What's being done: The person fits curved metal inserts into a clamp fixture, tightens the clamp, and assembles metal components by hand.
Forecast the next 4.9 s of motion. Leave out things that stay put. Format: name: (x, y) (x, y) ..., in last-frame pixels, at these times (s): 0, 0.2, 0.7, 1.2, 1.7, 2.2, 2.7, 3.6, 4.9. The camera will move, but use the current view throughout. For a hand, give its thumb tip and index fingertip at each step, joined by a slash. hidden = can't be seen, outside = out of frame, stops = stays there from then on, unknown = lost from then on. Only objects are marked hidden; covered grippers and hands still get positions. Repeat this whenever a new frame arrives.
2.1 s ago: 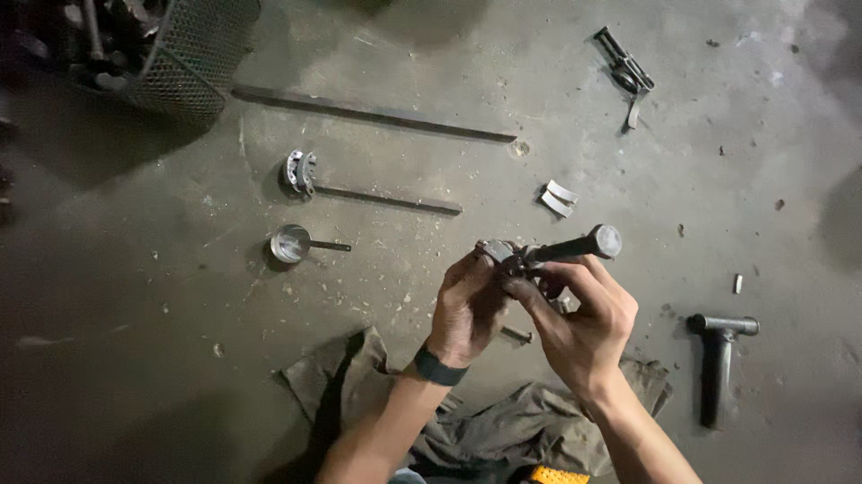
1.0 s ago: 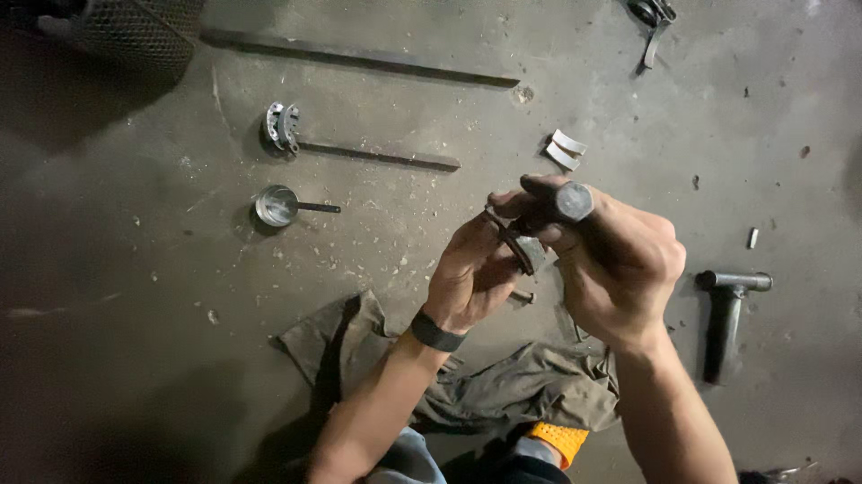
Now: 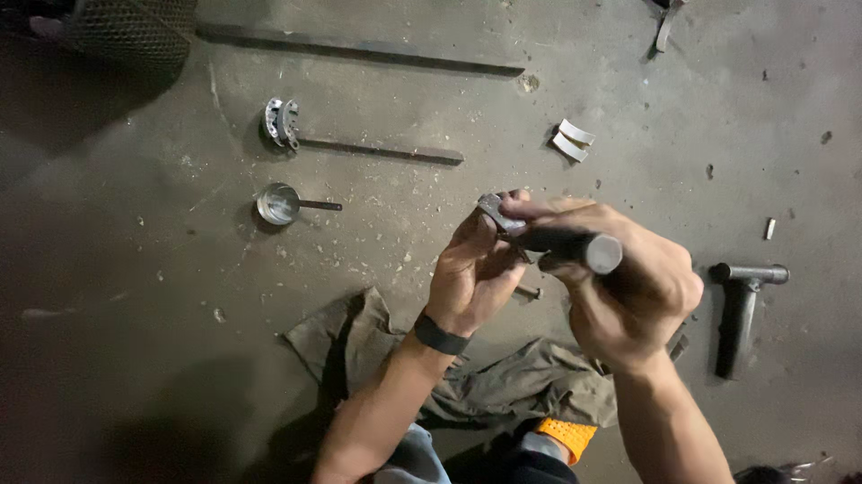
long-bolt screw clamp: (555, 241) (559, 230) (564, 239) (566, 246) (563, 243) (562, 253) (565, 263) (554, 296) (562, 283)
curved metal shoe with lining inserts: (501, 216) (503, 215) (499, 217) (499, 221) (503, 224) (498, 230) (500, 240) (533, 251) (542, 240)
left hand: (482, 225)/(504, 198) (487, 223)/(506, 196) (486, 222)/(504, 202) (491, 229)/(509, 208) (493, 227)/(511, 209) (502, 237)/(509, 215) (517, 253)/(518, 229) (525, 292)/(542, 235) (537, 267)/(534, 213)
right hand: (547, 259)/(547, 217) (561, 246)/(582, 189) (535, 273)/(558, 230) (524, 258)/(539, 238) (530, 260)/(544, 241) (592, 267)/(598, 257) (590, 288)/(603, 276) (581, 298)/(587, 335) (578, 300)/(557, 329)

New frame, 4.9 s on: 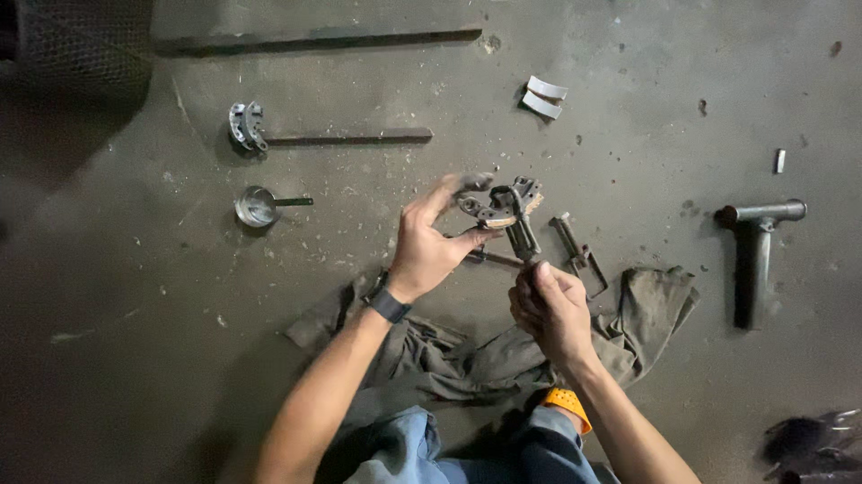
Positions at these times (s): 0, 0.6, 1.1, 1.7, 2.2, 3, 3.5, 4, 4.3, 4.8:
long-bolt screw clamp: (525, 247) (418, 262) (422, 302) (428, 309) (442, 305) (530, 247) (509, 264) (406, 237) (412, 241) (425, 245)
curved metal shoe with lining inserts: (500, 206) (461, 233) (480, 281) (481, 281) (493, 286) (511, 207) (486, 212) (456, 264) (457, 265) (468, 268)
wide-frame screw clamp: (580, 257) (579, 256) (739, 389) (647, 302) (540, 283) (561, 273) (542, 262) (593, 291) (709, 355) (555, 282)
left hand: (496, 234)/(483, 178) (428, 216)/(462, 219) (451, 252)/(491, 260) (459, 262)/(494, 262) (467, 260)/(497, 253) (454, 212)/(423, 199) (485, 231)/(483, 213) (432, 263)/(482, 272) (436, 263)/(485, 276) (452, 264)/(489, 281)
right hand: (547, 264)/(530, 296) (582, 271)/(597, 259) (627, 290)/(630, 248) (611, 293)/(626, 262) (576, 295)/(571, 254) (524, 280)/(520, 274) (533, 277)/(527, 270) (545, 265)/(570, 225) (557, 273)/(556, 228) (562, 280)/(561, 244)

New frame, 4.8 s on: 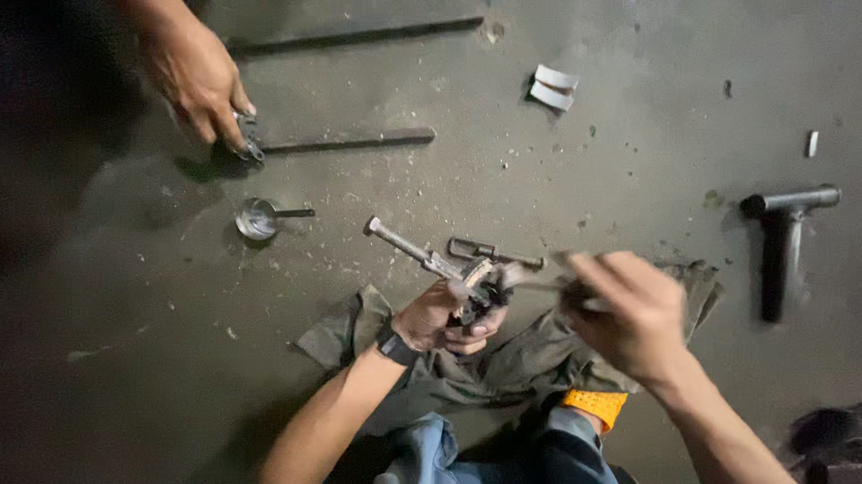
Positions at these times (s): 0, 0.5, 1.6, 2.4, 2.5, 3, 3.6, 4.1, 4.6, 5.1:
long-bolt screw clamp: (434, 263) (426, 273) (497, 307) (522, 209) (516, 229) (500, 241) (261, 237) hidden hidden hidden
curved metal shoe with lining inserts: (480, 288) (401, 254) (498, 269) (505, 189) (479, 199) (461, 208) (239, 193) hidden hidden hidden
wide-frame screw clamp: (572, 289) (624, 222) stops
narrow-frame screw clamp: (493, 253) (489, 251) (527, 374) (554, 240) (594, 262) (534, 247) (488, 236) (498, 231) (472, 229) (472, 244)
left hand: (463, 286)/(503, 299) (440, 260)/(421, 245) (495, 300)/(501, 270) (517, 200)/(504, 187) (489, 211)/(470, 170) (425, 271)/(371, 226) (247, 223)/(264, 224) outside unknown
right hand: (581, 296)/(579, 259) (522, 254)/(524, 228) (535, 404)/(516, 381) (559, 237)/(560, 223) (587, 296)/(568, 258) (501, 268)/(516, 269) (472, 240)/(486, 226) (498, 249)/(510, 218) (483, 241)/(486, 222) (475, 285)/(475, 270)

